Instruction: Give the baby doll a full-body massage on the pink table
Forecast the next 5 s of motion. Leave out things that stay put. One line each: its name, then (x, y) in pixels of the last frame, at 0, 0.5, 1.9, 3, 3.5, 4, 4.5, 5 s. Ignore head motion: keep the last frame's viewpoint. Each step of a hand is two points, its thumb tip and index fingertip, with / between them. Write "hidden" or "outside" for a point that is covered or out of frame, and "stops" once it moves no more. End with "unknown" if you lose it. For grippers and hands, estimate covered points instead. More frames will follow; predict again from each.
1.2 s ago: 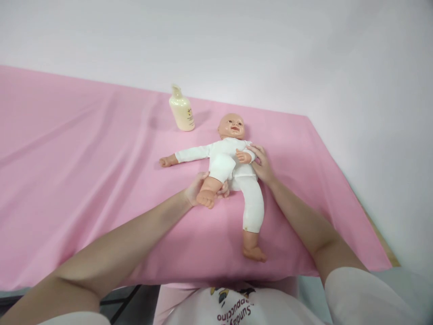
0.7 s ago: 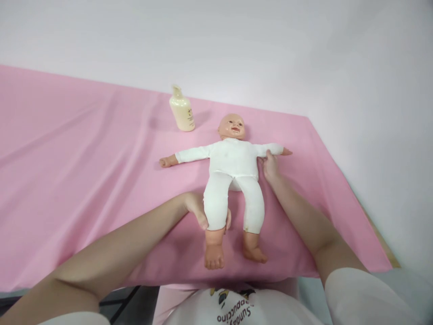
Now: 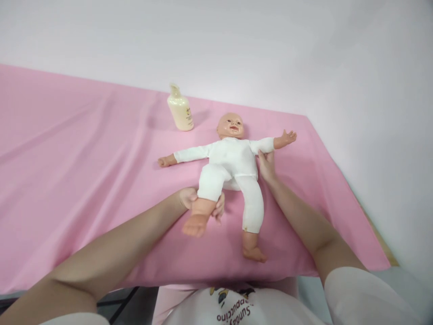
left hand: (192, 201)/(214, 209) (204, 176)/(217, 190) (212, 178)/(215, 188) unknown
right hand: (258, 149)/(263, 140) (249, 158)/(245, 149) (251, 156)/(252, 145) (259, 149)/(267, 140) (255, 151)/(259, 142) (247, 159)/(246, 149) (262, 148)/(266, 142) (261, 150)/(266, 144)

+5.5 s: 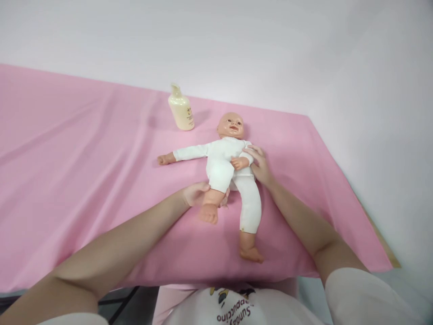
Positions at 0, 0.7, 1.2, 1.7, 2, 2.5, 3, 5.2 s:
left hand: (205, 190)/(223, 198) (186, 252)/(221, 247) (182, 237)/(213, 238) (202, 178)/(216, 194) (204, 183)/(220, 199) (197, 244)/(222, 240) unknown
right hand: (248, 158)/(243, 151) (260, 151)/(263, 146) (263, 149)/(265, 143) (249, 157)/(248, 148) (248, 157)/(248, 148) (267, 148)/(266, 143) (263, 147)/(267, 138) (250, 154)/(250, 146)

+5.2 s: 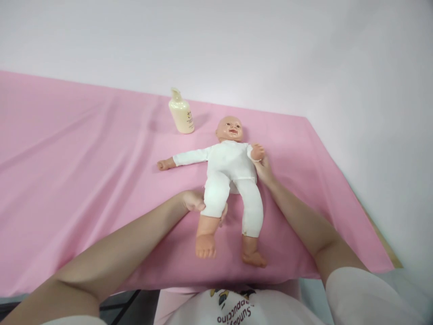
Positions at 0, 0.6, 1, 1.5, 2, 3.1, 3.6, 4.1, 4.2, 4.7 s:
left hand: (202, 210)/(218, 221) (200, 233)/(220, 236) (200, 178)/(209, 199) (208, 181)/(218, 201) (205, 234)/(221, 233) (211, 185)/(221, 203) (205, 216)/(218, 220) (211, 229)/(226, 223) (210, 229)/(225, 226) (202, 191)/(213, 210)
right hand: (250, 156)/(250, 148) (259, 153)/(262, 146) (253, 156)/(251, 148) (247, 161)/(246, 151) (261, 152)/(262, 144) (246, 163)/(241, 155) (257, 154)/(258, 147) (262, 152)/(263, 147) (262, 151)/(262, 147) (257, 153)/(258, 145)

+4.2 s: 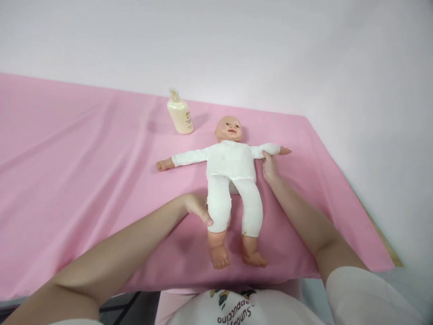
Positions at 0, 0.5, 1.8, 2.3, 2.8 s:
left hand: (210, 229)/(225, 227) (201, 192)/(213, 210) unknown
right hand: (262, 151)/(262, 146) (257, 152)/(258, 144) (263, 151)/(262, 146) (258, 152)/(260, 144) (248, 159)/(246, 149)

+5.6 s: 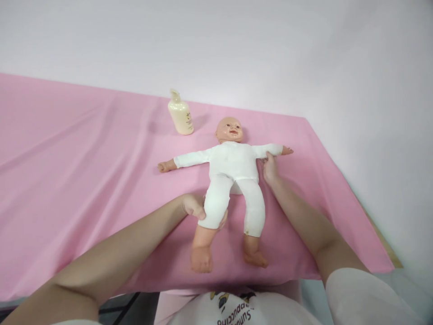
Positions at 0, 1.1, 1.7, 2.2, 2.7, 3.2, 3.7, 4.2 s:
left hand: (205, 218)/(219, 225) (203, 214)/(214, 223) (206, 244)/(229, 235) (211, 219)/(228, 231) (215, 180)/(210, 197) (259, 154)/(254, 145) (267, 157)/(265, 158) (267, 163)/(265, 158)
right hand: (265, 152)/(268, 143) (251, 157)/(251, 147) (264, 152)/(263, 147) (271, 149)/(288, 145) (275, 147)/(275, 136) (255, 155)/(259, 145) (256, 153)/(248, 154) (249, 158)/(247, 154)

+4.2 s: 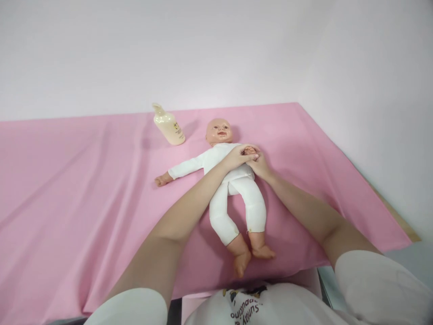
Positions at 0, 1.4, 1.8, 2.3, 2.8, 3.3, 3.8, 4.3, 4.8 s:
left hand: (259, 157)/(258, 153) (259, 156)/(259, 151) (260, 156)/(258, 152) (255, 145)/(258, 153) (259, 151)/(258, 152) (259, 155)/(258, 152) (254, 143)/(257, 153) (251, 145)/(252, 157) (259, 156)/(253, 157)

